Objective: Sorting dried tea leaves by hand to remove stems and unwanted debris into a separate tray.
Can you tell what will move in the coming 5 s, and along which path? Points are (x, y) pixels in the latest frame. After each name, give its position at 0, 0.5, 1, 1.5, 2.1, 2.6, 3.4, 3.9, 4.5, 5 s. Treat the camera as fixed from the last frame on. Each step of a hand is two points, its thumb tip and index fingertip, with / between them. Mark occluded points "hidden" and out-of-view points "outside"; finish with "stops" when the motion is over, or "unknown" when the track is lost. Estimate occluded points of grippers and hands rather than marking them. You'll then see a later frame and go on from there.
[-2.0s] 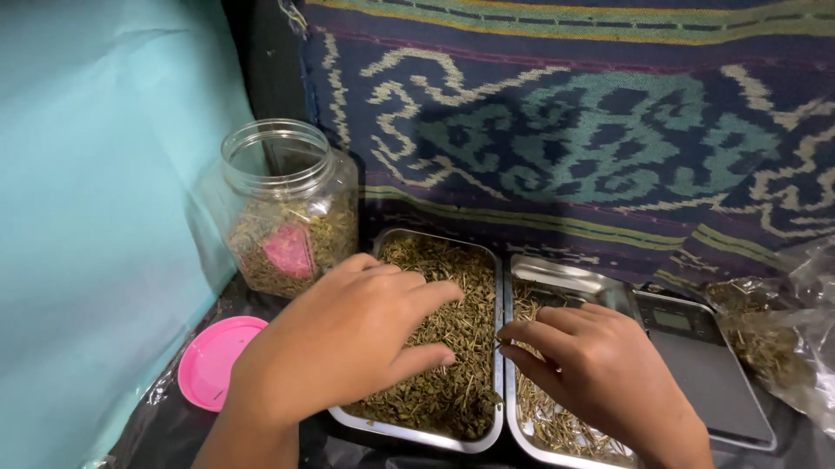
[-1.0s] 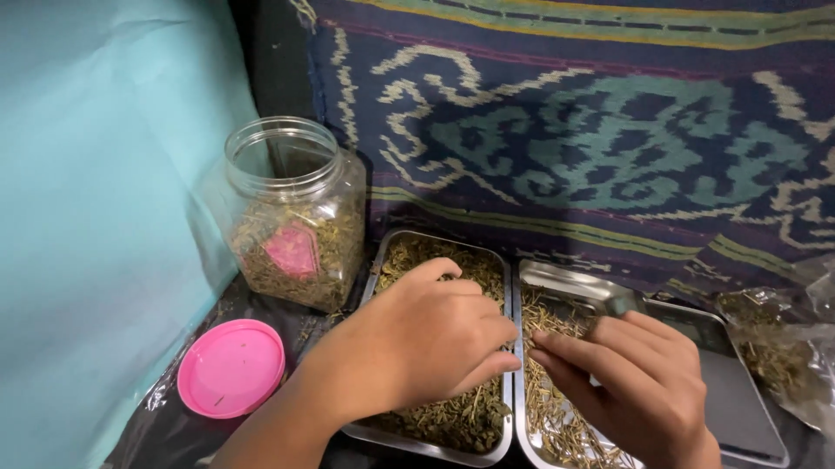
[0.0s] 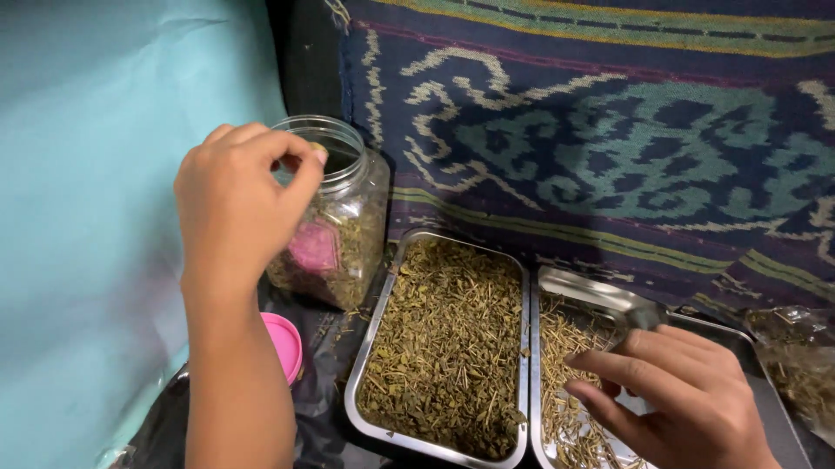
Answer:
dried tea leaf with stem: hidden hidden hidden (475, 354) (507, 333) (511, 339) (511, 332) stops
left hand: (310, 154)/(311, 173) (322, 145)/(318, 138) (464, 256)/(454, 238) (475, 308)/(475, 270) (489, 339)/(469, 328) (495, 332)/(465, 335) (503, 338)/(478, 335) (496, 325)/(466, 332) (493, 322)/(468, 328) (507, 353)/(483, 334)
right hand: (565, 386)/(575, 360) (546, 388)/(557, 361) (444, 420)/(435, 388) (479, 357)/(483, 351) (509, 339)/(516, 325) (515, 344)/(517, 326) (508, 343)/(516, 328) (511, 342)/(518, 327) (524, 332)/(516, 313) (522, 344)/(512, 329)

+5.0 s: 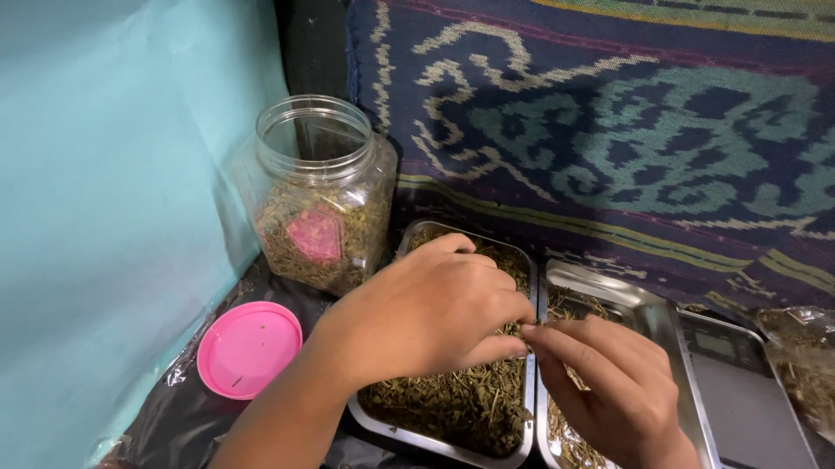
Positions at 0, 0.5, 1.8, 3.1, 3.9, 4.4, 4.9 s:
dried tea leaf with stem: (521, 330) (519, 332) (322, 129) hidden hidden hidden hidden
dried tea leaf with stem: hidden hidden hidden hidden hidden (523, 339) (540, 319)
left hand: (520, 353)/(494, 333) (520, 345)/(505, 338) (311, 137)/(310, 141) (447, 271)/(446, 235) (519, 353)/(481, 349) (513, 345)/(483, 337) (529, 354)/(492, 339)
right hand: (538, 346)/(527, 330) (537, 346)/(531, 330) (503, 367)/(512, 351) (465, 375)/(471, 368) (520, 349)/(527, 340) (531, 345)/(529, 327) (534, 347)/(536, 330)

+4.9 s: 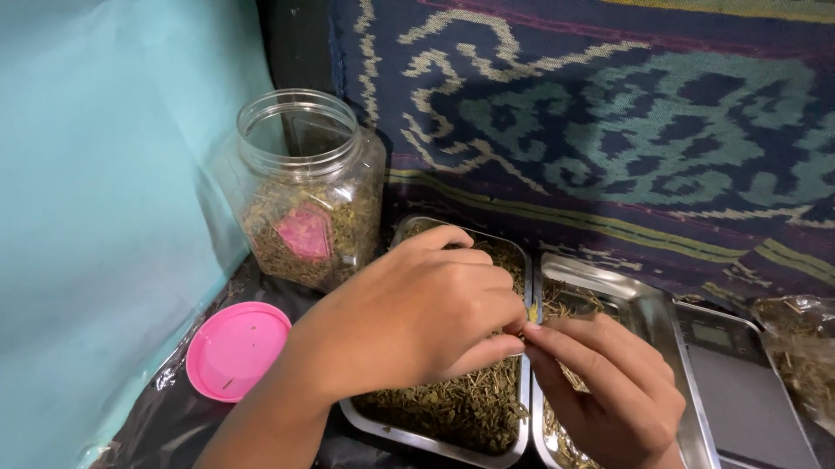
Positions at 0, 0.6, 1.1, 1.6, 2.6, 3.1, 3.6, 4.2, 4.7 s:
dried tea leaf with stem: (532, 315) (525, 330) (530, 340) (535, 350) hidden hidden hidden hidden hidden
left hand: (522, 351)/(484, 336) (530, 361)/(485, 340) (527, 347)/(495, 343) (523, 345)/(483, 356) (520, 353)/(476, 358) (519, 353)/(474, 350) (528, 349)/(485, 348) (523, 356)/(484, 349) (538, 354)/(525, 336)
right hand: (527, 344)/(528, 327) (526, 352)/(526, 333) (530, 347)/(540, 338) (533, 358)/(552, 346) (526, 360)/(542, 362) (523, 358)/(545, 366) (524, 366)/(542, 366) (527, 358)/(542, 351) (538, 357)/(549, 353)

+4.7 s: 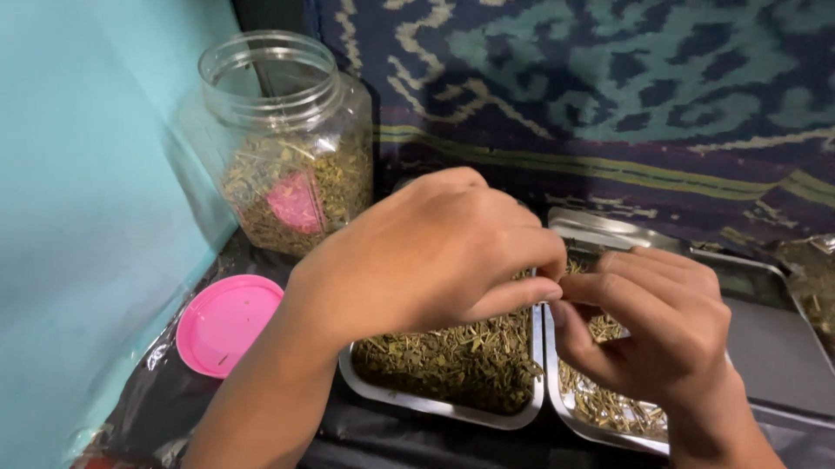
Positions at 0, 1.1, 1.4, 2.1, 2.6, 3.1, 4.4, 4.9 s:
left hand: (549, 296)/(533, 279) (538, 290)/(495, 295) (537, 292)/(501, 296) (544, 292)/(505, 295) (515, 304)/(509, 259) (488, 266)/(494, 225) (518, 263)/(512, 262) (522, 249)/(523, 253)
right hand: (550, 297)/(561, 295) (554, 300)/(576, 311) (551, 302)/(574, 309) (555, 297)/(567, 297) (623, 270)/(646, 298) (545, 329)/(543, 279) (536, 274)/(548, 267) (539, 268)/(544, 259)

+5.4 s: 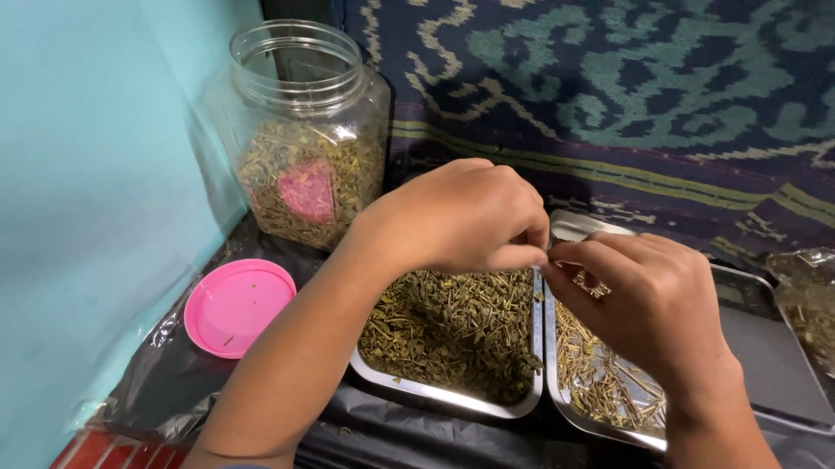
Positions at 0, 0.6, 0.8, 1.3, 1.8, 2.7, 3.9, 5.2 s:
left hand: (543, 262)/(531, 257) (440, 99)/(425, 118) (357, 77)/(347, 88) (223, 41)/(232, 54) (282, 26)/(260, 16) (503, 258)/(510, 196) (514, 292)/(488, 290) (504, 261)/(511, 211)
right hand: (540, 262)/(560, 266) (512, 322)/(510, 268) (498, 341)/(493, 289) (494, 356)/(474, 321) (498, 352)/(489, 335) (512, 339)/(517, 342) (517, 312)/(532, 301) (487, 339)/(470, 298)

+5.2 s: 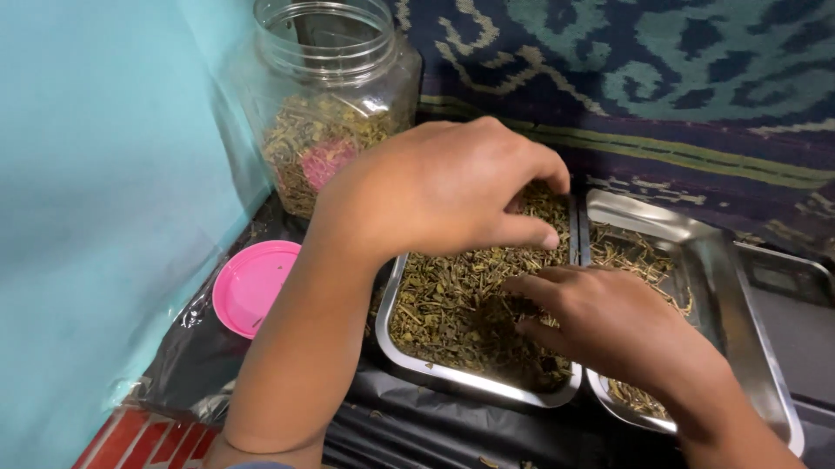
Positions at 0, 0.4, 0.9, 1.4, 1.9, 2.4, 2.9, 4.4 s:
small dried tea sprig: hidden hidden hidden hidden hidden (557, 241) (580, 240) hidden
left hand: (554, 246)/(559, 191) (525, 212)/(534, 175) (501, 236)/(470, 216) (492, 257)/(478, 236) (527, 235)/(506, 242) (548, 241)/(525, 250) (569, 242)/(578, 235) (537, 240)/(566, 200)
right hand: (523, 326)/(504, 283) (526, 322)/(513, 279) (563, 304)/(550, 254) (551, 315)/(541, 271) (546, 283)/(564, 273) (564, 262)/(567, 256) (589, 258)/(592, 246) (635, 250)/(651, 259)

